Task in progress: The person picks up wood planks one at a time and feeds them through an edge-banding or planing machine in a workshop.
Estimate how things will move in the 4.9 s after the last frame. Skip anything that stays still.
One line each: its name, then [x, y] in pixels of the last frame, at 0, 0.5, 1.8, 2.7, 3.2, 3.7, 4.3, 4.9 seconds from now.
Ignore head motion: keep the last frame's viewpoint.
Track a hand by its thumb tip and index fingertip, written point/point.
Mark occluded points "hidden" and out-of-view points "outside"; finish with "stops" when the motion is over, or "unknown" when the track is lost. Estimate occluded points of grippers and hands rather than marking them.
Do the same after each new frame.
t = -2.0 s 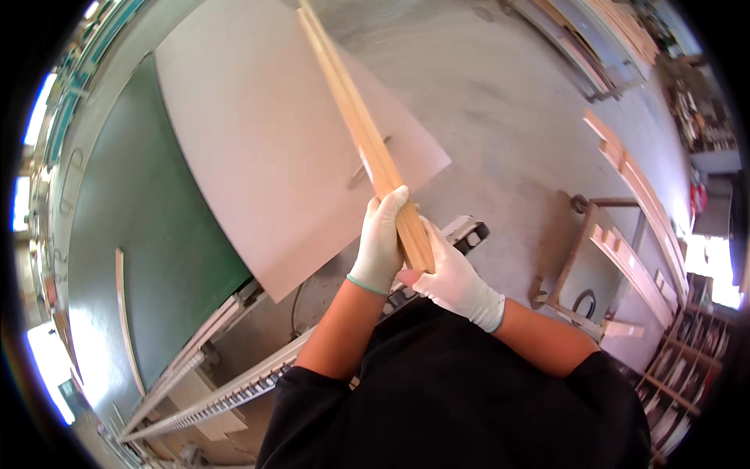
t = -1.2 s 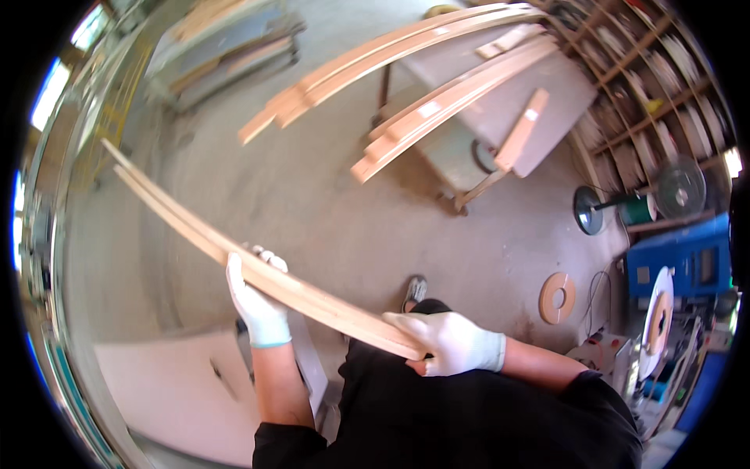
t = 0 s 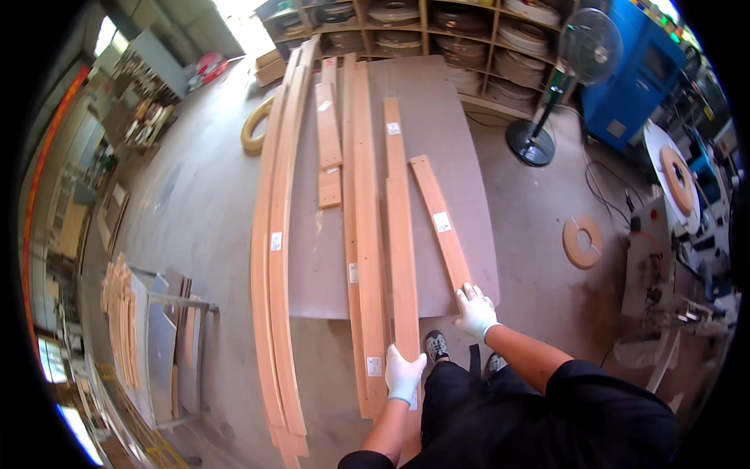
pair of labelled wood planks: [402, 252] [365, 239] stops
short wood plank: [442, 223] [522, 265] [677, 337] [666, 338] [669, 350] [682, 348] hidden hidden
left hand: [424, 352]/[394, 342] [451, 306]/[450, 303] [662, 335]/[658, 338] [680, 315]/[677, 320] [687, 318]/[684, 325] [689, 317]/[685, 320] [647, 327]/[644, 335] [640, 359]/[630, 360]
right hand: [452, 317]/[458, 288] [521, 342]/[526, 318] [645, 371]/[638, 374] [666, 368]/[659, 377] [678, 363]/[672, 373] [685, 357]/[681, 362] [633, 405]/[627, 409] outside

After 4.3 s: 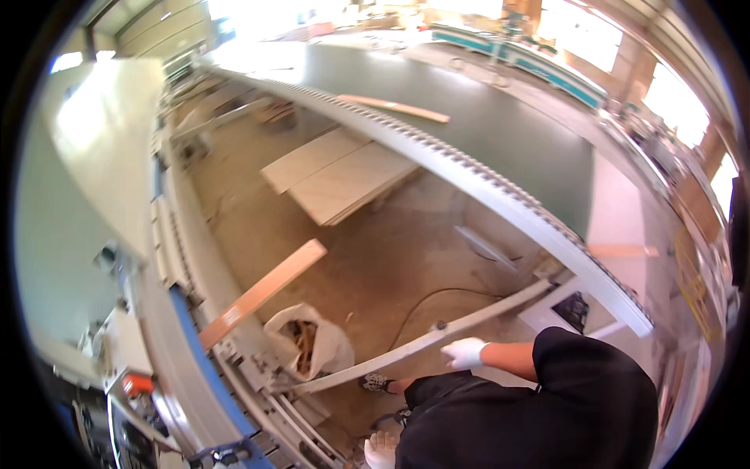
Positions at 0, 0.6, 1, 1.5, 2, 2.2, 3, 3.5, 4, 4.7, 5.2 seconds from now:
wood plank with white label and holes: [621, 251] [621, 251] [621, 251] [621, 249] [634, 234] [635, 240] [612, 260] [671, 301] [633, 365] [627, 348] [625, 328]
wood plank with white label and holes: [395, 108] [395, 108] [395, 108] [395, 108] [395, 108] [395, 108] [395, 108] [395, 108] [395, 108] [395, 108] [622, 268]
left hand: [365, 438]/[375, 432] [381, 394]/[385, 393] [429, 410]/[426, 413] [466, 380]/[460, 381] [575, 262]/[567, 261] [583, 257]/[578, 262] [547, 280]/[537, 277] [530, 316]/[530, 314] [644, 360]/[644, 358] [644, 351]/[641, 359] [594, 267]/[598, 252]
right hand: [449, 365]/[446, 353] [567, 299]/[567, 293] [587, 263]/[589, 260] [585, 270]/[581, 261] [601, 259]/[597, 245] [594, 267]/[589, 249] [610, 269]/[604, 265] [637, 329]/[632, 330] [589, 428]/[579, 425] [559, 429]/[545, 434] [584, 396]/[568, 406]

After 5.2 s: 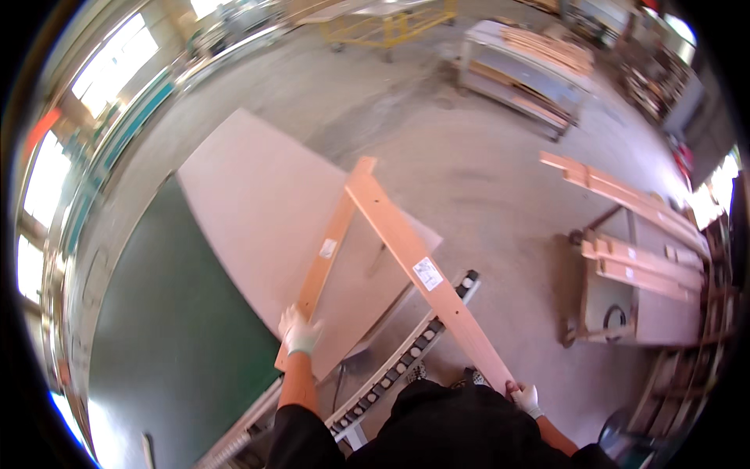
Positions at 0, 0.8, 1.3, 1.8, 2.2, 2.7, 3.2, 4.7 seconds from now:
pair of labelled wood planks: [650, 281] [650, 281] [650, 281] [650, 281] [659, 270] [660, 286] [657, 310] hidden
wood plank with white label and holes: [431, 279] [650, 263] [665, 325] [638, 298] [633, 284] [628, 300] [634, 328] [540, 467]
wood plank with white label and holes: [327, 252] [628, 189] [653, 276] [643, 275] [651, 312] stops
stack of long wood planks: [645, 260] [645, 260] [645, 260] [645, 260] [656, 258] [661, 275] [656, 299] hidden
left hand: [318, 320]/[294, 303] [483, 272]/[474, 249] [589, 296]/[587, 279] [608, 275]/[613, 258] [613, 265]/[611, 250] [619, 286]/[621, 270] [629, 315]/[629, 302] outside
right hand: [506, 379]/[507, 390] [604, 354]/[600, 356] [641, 342]/[638, 342] [631, 300]/[625, 302] [612, 277]/[614, 294] [600, 286]/[592, 307] [613, 321]/[603, 335] [488, 455]/[474, 446]

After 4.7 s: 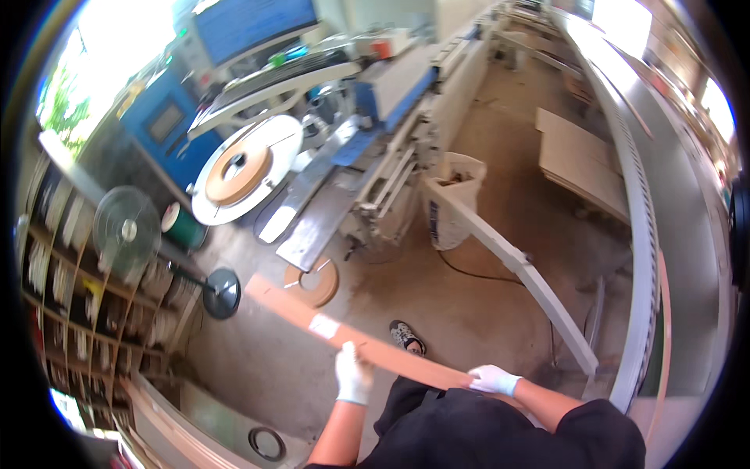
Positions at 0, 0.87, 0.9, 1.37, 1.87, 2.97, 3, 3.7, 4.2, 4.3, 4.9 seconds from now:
wood plank with white label and holes: [375, 349] [333, 157] [336, 156] [373, 140] [389, 114] hidden hidden hidden hidden hidden [451, 65]
wood plank with white label and holes: outside outside outside outside outside outside outside outside [256, 445] [253, 430] [311, 358]
left hand: [347, 341]/[356, 337] [365, 215]/[375, 217] [366, 213]/[376, 215] [385, 197]/[394, 201] [401, 165]/[409, 170] [333, 432]/[341, 432] [334, 450]/[340, 450] outside [343, 411]/[332, 430] [332, 411]/[325, 417] [216, 369]/[223, 360]
right hand: [462, 377]/[470, 376] [472, 246]/[482, 254] [473, 244]/[483, 253] [484, 218]/[497, 228] [490, 182]/[503, 196] [408, 272]/[405, 271] [410, 273]/[408, 271] [371, 291]/[371, 291] [313, 425]/[314, 420] [305, 410]/[303, 405] [421, 303]/[390, 256]

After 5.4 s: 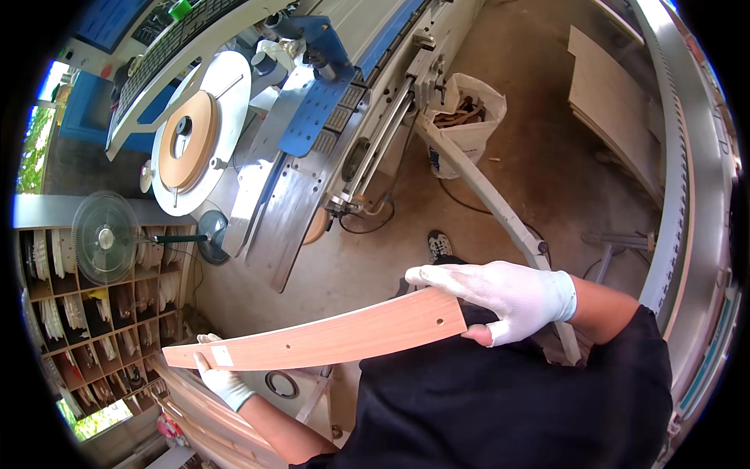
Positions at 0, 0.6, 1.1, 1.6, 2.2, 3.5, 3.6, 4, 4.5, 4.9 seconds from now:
wood plank with white label and holes: [311, 344] [340, 250] [377, 233] [383, 173] [427, 98] hidden hidden hidden hidden hidden
pair of wood planks with red sticker: outside outside outside outside outside outside outside outside [555, 448] [543, 453]
left hand: [194, 349]/[198, 335] [341, 251]/[354, 235] [358, 209]/[368, 201] [369, 171]/[380, 171] [400, 107]/[411, 110] [430, 408]/[434, 401] [449, 426]/[450, 422] [581, 428]/[596, 430] [584, 395]/[595, 393] [571, 399]/[580, 398]
right hand: [465, 343]/[419, 271] [416, 253]/[428, 251] [465, 248]/[478, 255] [478, 205]/[488, 215] [504, 139]/[515, 156] [321, 356]/[325, 355] [324, 369]/[327, 368] [386, 458]/[387, 457] outside [543, 439]/[540, 434]

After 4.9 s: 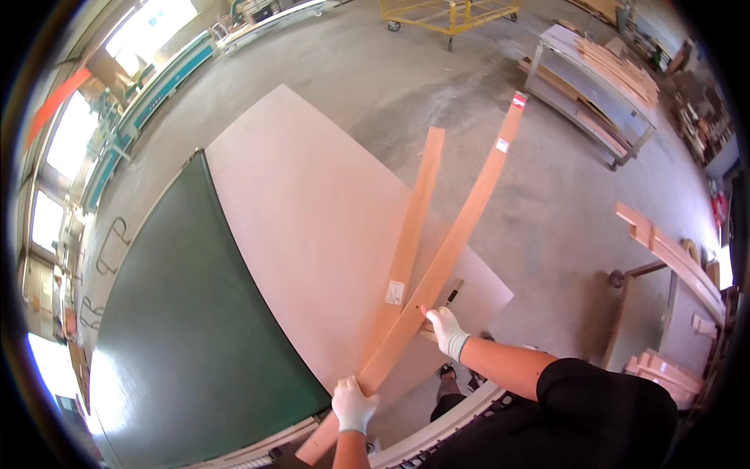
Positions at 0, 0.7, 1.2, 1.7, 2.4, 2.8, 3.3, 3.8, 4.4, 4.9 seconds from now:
pair of wood planks with red sticker: [428, 276] [435, 285] [645, 237] [680, 358] [686, 348] [676, 363] [687, 382] [687, 382] hidden hidden
wood plank with white end label: hidden hidden hidden [655, 384] [655, 384] [649, 384] [656, 376] [649, 390] [560, 459] outside
left hand: [374, 392]/[356, 379] [386, 406]/[359, 387] [394, 355]/[380, 337] [562, 352]/[573, 329] [632, 334]/[639, 316] [633, 338]/[630, 330] [629, 350]/[628, 349] [615, 375]/[610, 374] [582, 457]/[569, 456] outside
right hand: [423, 306]/[423, 306] [416, 303]/[404, 301] [534, 279]/[514, 271] [627, 330]/[616, 327] [617, 405]/[615, 401] [614, 377]/[604, 383] [618, 367]/[614, 368] [604, 390]/[600, 386] outside/[494, 462] outside

